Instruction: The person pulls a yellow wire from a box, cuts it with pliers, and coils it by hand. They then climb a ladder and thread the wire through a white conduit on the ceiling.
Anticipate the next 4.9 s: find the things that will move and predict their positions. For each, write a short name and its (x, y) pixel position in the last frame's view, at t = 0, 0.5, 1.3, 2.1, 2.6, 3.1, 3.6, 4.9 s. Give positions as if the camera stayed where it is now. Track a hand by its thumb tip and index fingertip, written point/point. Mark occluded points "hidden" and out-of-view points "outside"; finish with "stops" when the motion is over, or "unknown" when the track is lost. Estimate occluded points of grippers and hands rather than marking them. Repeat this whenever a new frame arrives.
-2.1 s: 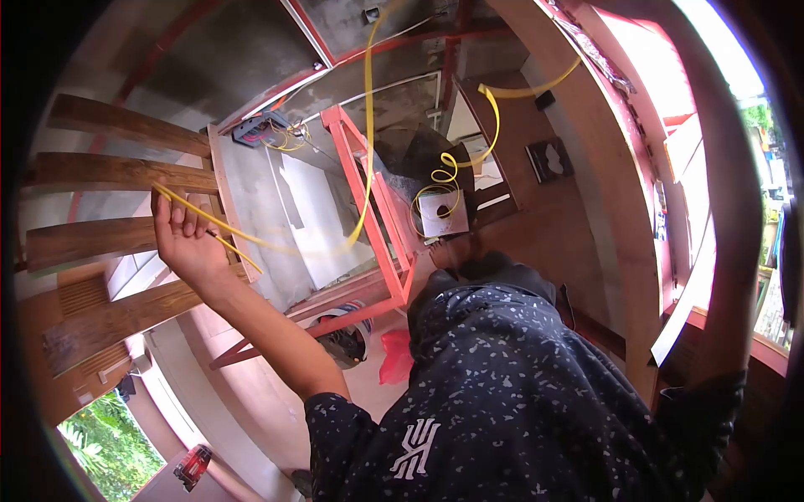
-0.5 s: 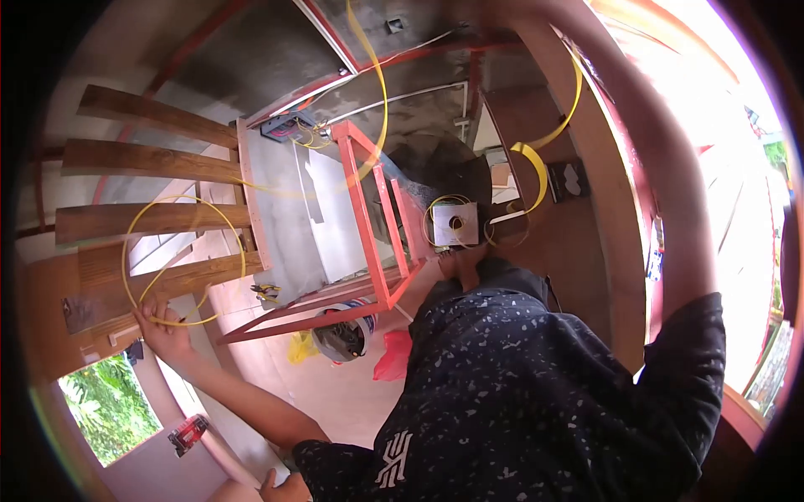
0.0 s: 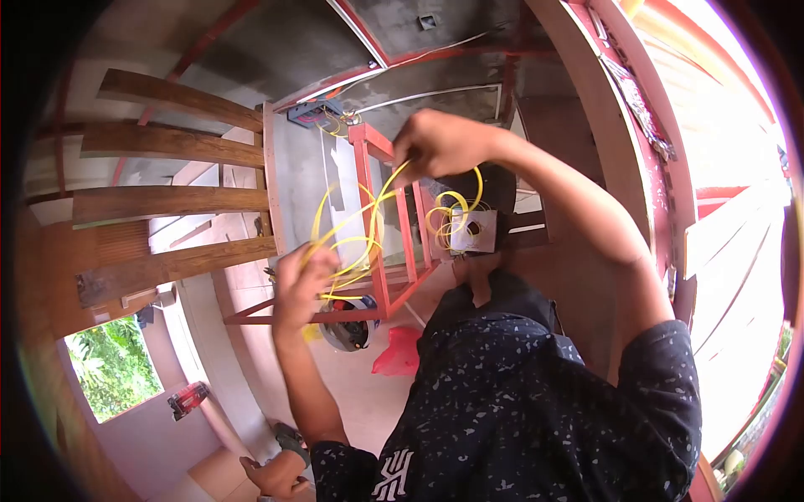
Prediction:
long yellow wire: (364, 211) (442, 265) (342, 268) (253, 268) (286, 245) (335, 206) (328, 205) hidden
left hand: (320, 250)/(330, 263) (129, 410)/(128, 408) (306, 226)/(315, 208) (143, 322)/(142, 316) (170, 274)/(178, 266) (193, 215)/(203, 207) (220, 226)/(232, 219) unknown
right hand: (404, 183)/(408, 176) (540, 184)/(542, 176) (307, 248)/(303, 241) (562, 214)/(574, 217) (564, 274)/(571, 279) (578, 292)/(574, 303) (564, 281)/(564, 289) unknown

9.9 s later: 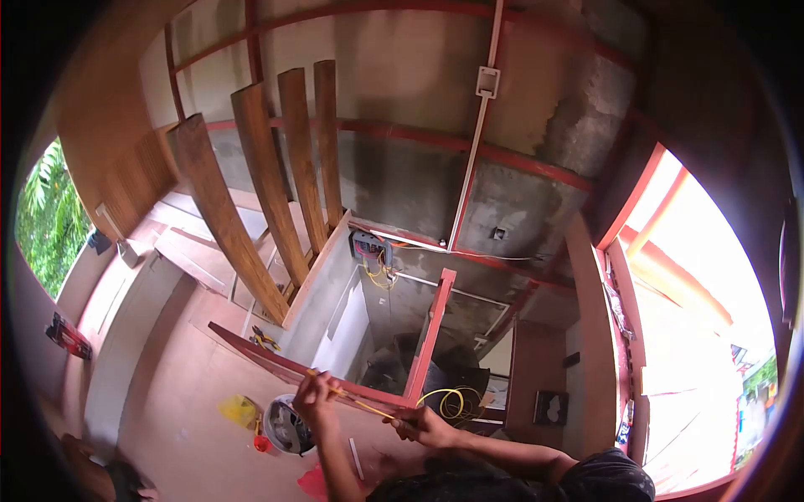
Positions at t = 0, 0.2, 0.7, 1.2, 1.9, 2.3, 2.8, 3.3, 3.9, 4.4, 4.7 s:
long yellow wire: (433, 395) (419, 419) (357, 452) (408, 435) (442, 417) (445, 407) (449, 395) (474, 357) (477, 350) (502, 360) (506, 367)
white plastic switch box frame: (487, 83) (487, 83) (487, 83) (487, 83) (487, 83) (487, 83) (487, 83) (487, 75) (485, 74) (527, 227) (609, 264)
left hand: (320, 378)/(317, 370) (258, 422)/(255, 411) (246, 447)/(246, 438) (295, 413)/(298, 401) (437, 339)/(421, 339) (439, 337)/(418, 330) (440, 318)/(423, 315) stops
right hand: (396, 422)/(387, 423) (382, 449)/(376, 448) (357, 473)/(350, 465) (339, 452)/(339, 455) (476, 371)/(473, 362) (514, 286)/(516, 281) (491, 151)/(516, 136) (472, 83)/(500, 75) (475, 75)/(495, 76) (524, 227)/(539, 214) (606, 264)/(625, 255)

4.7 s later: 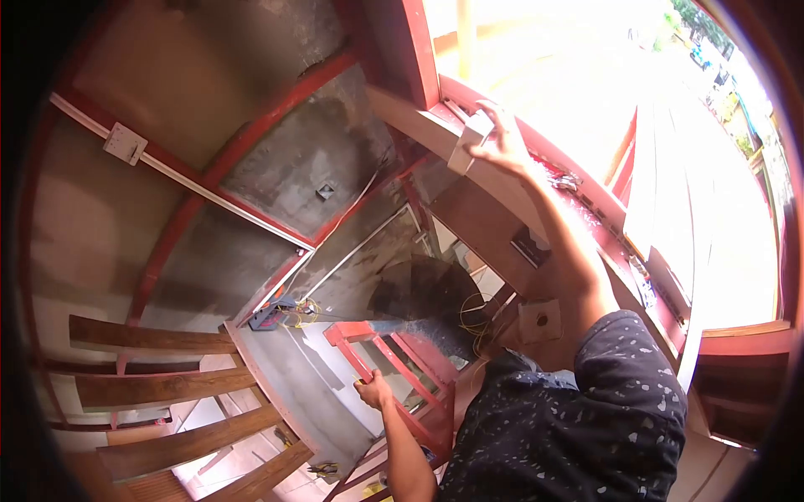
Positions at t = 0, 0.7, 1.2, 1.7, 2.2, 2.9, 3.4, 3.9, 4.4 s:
long yellow wire: (472, 323) (479, 318) (483, 328) (485, 331) (485, 327) (481, 337) (439, 403) (434, 460) outside
white plastic switch box frame: (471, 141) (431, 114) (439, 115) (458, 113) (476, 142) (519, 146) (499, 138) (508, 228) (494, 434)
left hand: (374, 371)/(363, 381) (374, 371)/(361, 380) (371, 373)/(355, 381) (371, 373)/(354, 382) (373, 372)/(355, 381) (372, 370)/(356, 378) (353, 395)/(353, 386) (432, 468)/(432, 461) outside
right hand: (468, 148)/(482, 107) (432, 133)/(447, 125) (436, 130)/(451, 118) (458, 134)/(473, 132) (485, 154)/(493, 149) (525, 166)/(538, 162) (507, 152)/(518, 136) (430, 281)/(418, 257) outside

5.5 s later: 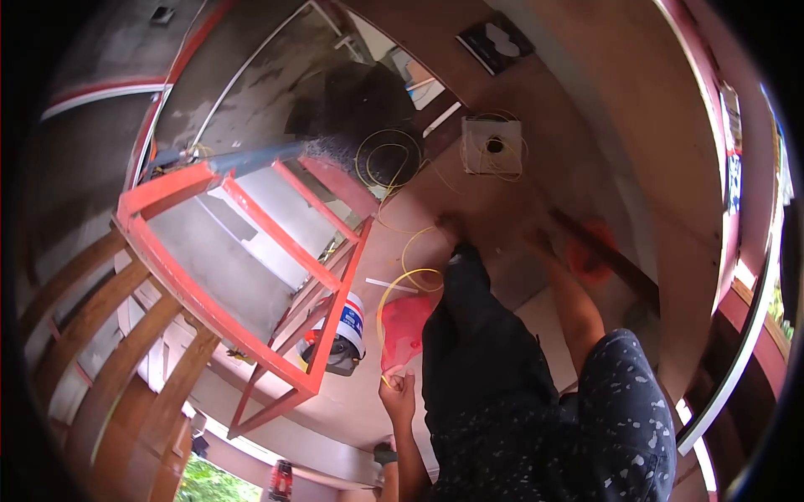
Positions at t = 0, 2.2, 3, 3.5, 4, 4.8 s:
long yellow wire: (412, 270) (404, 293) (376, 476) (362, 470) (382, 419) (363, 447)
white cardboard wire box: (492, 146) (481, 251) (459, 329) (437, 349) (383, 292) (372, 283)
left hand: (411, 373)/(403, 370) (430, 331)/(426, 341) outside outside (383, 464)/(393, 470) (373, 488)/(378, 482)
right hand: (521, 234)/(524, 226) (488, 267)/(488, 244) (459, 339)/(474, 327) (435, 359)/(452, 340) (387, 305)/(397, 283) (400, 335)/(399, 329)

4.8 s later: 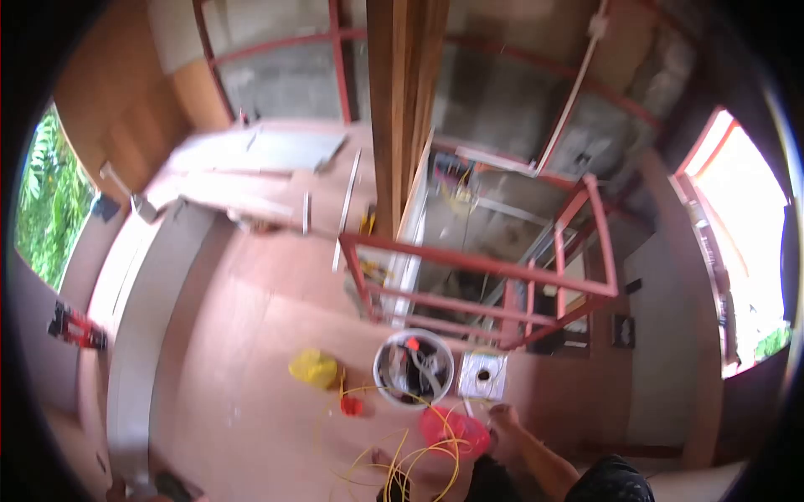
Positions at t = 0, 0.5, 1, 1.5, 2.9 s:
long yellow wire: (412, 452) (312, 417) (488, 406) (387, 460) (296, 300)
left hand: outside (333, 496)/(325, 481) (131, 408)/(146, 415) (116, 311)/(127, 302) (230, 296)/(231, 299)
right hand: (487, 415)/(487, 412) (367, 453)/(351, 458) (508, 425)/(504, 432) (497, 486)/(497, 489) (363, 285)/(369, 276)

